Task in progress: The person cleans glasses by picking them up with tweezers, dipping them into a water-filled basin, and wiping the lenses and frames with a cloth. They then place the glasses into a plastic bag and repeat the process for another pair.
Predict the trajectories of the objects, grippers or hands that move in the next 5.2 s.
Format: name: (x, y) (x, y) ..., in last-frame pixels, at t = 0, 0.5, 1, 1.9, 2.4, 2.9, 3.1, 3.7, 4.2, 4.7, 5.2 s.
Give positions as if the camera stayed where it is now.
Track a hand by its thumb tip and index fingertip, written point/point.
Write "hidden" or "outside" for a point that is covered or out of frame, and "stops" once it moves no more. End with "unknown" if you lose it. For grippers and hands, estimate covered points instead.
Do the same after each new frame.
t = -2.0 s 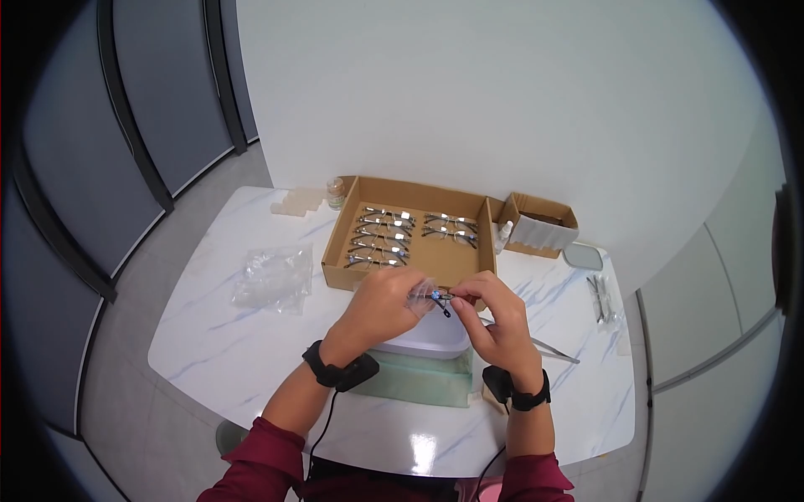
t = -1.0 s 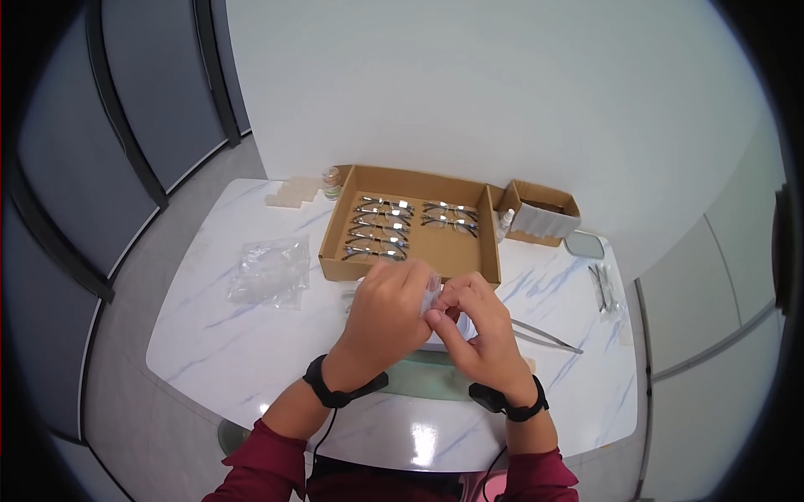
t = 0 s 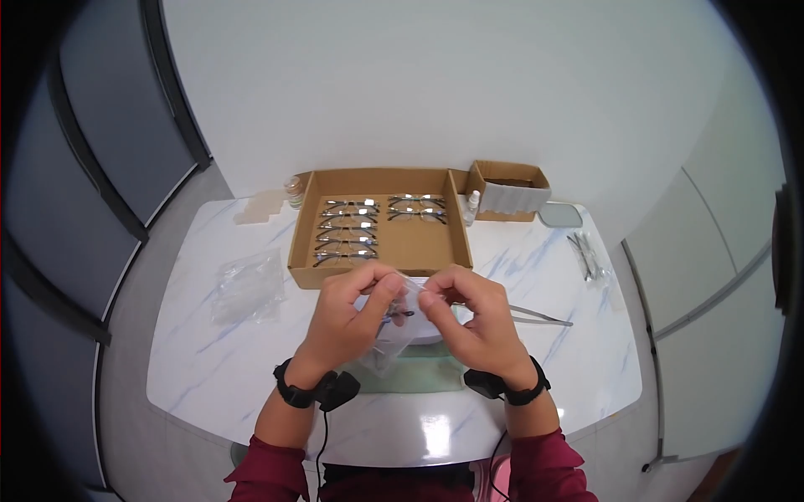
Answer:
thin dark-framed glasses: (393, 318) (520, 263) (579, 232) (587, 256) stops
small clear plastic bag: (393, 328) (411, 349) (578, 234) (591, 258) stops
long metal tweezers: (520, 314) (520, 314) (520, 314) (520, 314) (520, 314) (520, 314) (520, 314) (509, 310) (506, 308) (521, 257) (451, 211)
left hand: (395, 284)/(400, 291) (420, 316)/(412, 320) (339, 267)/(348, 263) (320, 263)/(330, 266) (301, 257)/(313, 267) (279, 264)/(294, 276) (260, 266)/(273, 271) (153, 267)/(186, 312) (147, 266)/(174, 309) (142, 261)/(167, 299) (140, 264)/(164, 299)
right hand: (423, 300)/(427, 295) (423, 343)/(438, 339) (602, 249)/(601, 260) (578, 277)/(580, 284) (593, 275)/(590, 293) (512, 366)/(521, 362) (515, 357)/(524, 358) (519, 313)/(517, 297) (508, 319)/(509, 309) (531, 279)/(531, 263) (457, 218)/(461, 205)

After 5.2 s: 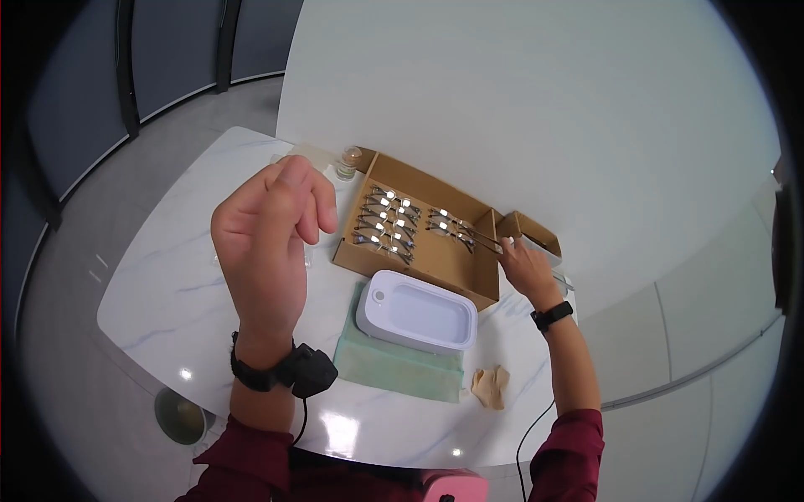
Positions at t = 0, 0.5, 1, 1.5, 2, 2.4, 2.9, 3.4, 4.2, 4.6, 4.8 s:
long metal tweezers: (495, 247) (493, 244) (527, 323) (502, 334) (503, 338) (498, 328) (503, 343) (504, 328) (505, 338) (504, 329) (504, 331)
thin dark-framed glasses: (450, 232) (451, 228) (450, 287) (424, 313) (423, 321) (423, 307) (423, 319) (423, 310) (423, 318) (423, 311) (425, 309)
left hand: (288, 170)/(295, 237) (286, 164)/(296, 235) (305, 172)/(306, 243) (271, 166)/(282, 239) (277, 167)/(287, 239) (285, 165)/(292, 241) (270, 170)/(281, 244) unknown
right hand: (500, 255)/(507, 246) (504, 254)/(503, 249) (541, 335)/(542, 320) (502, 341)/(502, 337) (504, 348)/(501, 337) (493, 337)/(498, 328) (491, 353)/(499, 343) (492, 338)/(501, 328) (499, 345)/(502, 339) (493, 339)/(500, 328) (493, 342)/(500, 330)

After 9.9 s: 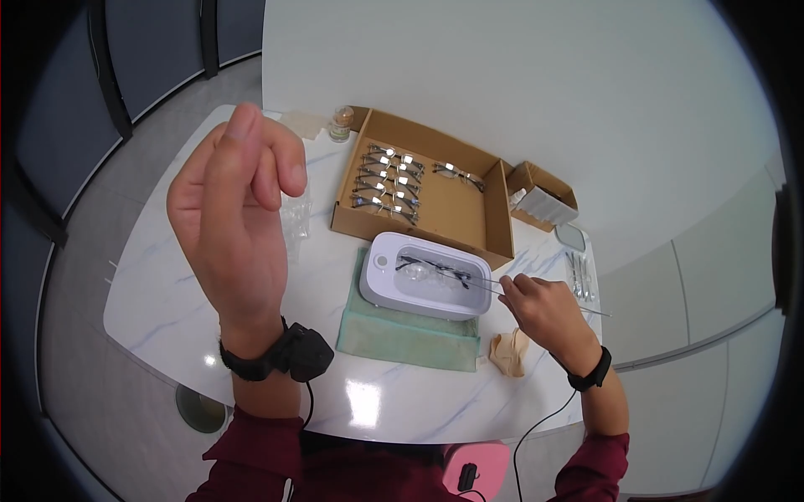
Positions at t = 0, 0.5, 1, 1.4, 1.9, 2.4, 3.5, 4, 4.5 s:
long metal tweezers: (518, 289) (519, 289) (521, 304) (519, 286) (524, 307) (521, 285) (522, 305) (518, 293) (522, 284)
thin dark-framed glasses: (433, 269) (430, 278) (432, 286) (437, 270) (434, 289) (437, 271) (433, 286) (434, 274) (436, 273)
right hand: (505, 299)/(510, 286) (507, 299)/(513, 288) (509, 314)/(515, 302) (509, 294)/(512, 281) (512, 317)/(522, 307) (508, 294)/(514, 283) (509, 313)/(515, 302) (508, 303)/(513, 291) (509, 292)/(512, 283)

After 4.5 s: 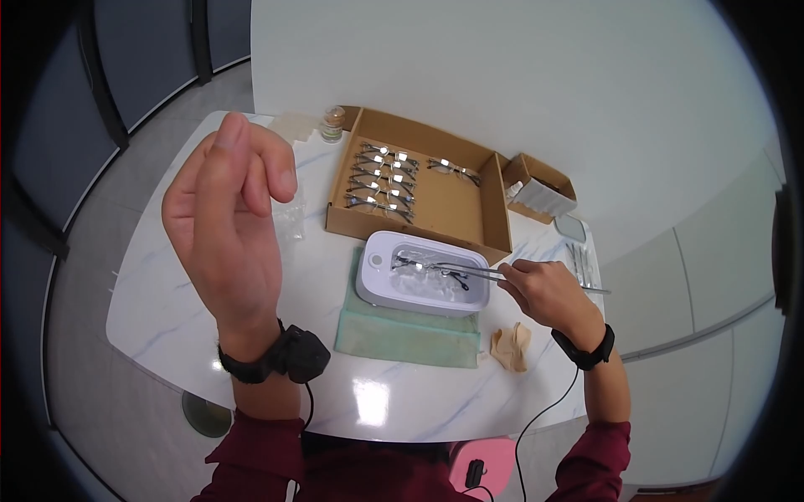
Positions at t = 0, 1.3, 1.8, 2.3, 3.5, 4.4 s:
long metal tweezers: (519, 277) (518, 291) (514, 291) (516, 278) (517, 307) (526, 321)
right hand: (506, 286)/(509, 276) (507, 302)/(513, 293) (503, 299)/(508, 288) (502, 286)/(507, 275) (506, 314)/(504, 296) (529, 330)/(527, 304)

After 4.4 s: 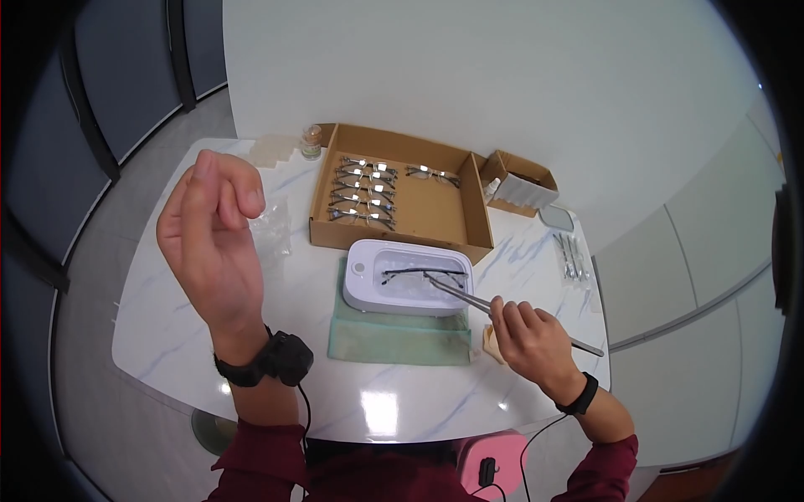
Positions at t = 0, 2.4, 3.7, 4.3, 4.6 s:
long metal tweezers: (507, 314) (513, 312) (476, 359) (448, 362) (444, 362)
thin dark-framed glasses: (423, 276) (433, 261) (394, 336) (374, 329) (369, 331)
left hand: (195, 163)/(218, 228) (185, 164)/(210, 230) (165, 170)/(194, 230) (157, 177)/(188, 231) (159, 176)/(188, 229)
right hand: (512, 322)/(506, 296) (511, 319)/(513, 294) (480, 368)/(468, 347) (456, 371)/(444, 348) (454, 371)/(441, 348)

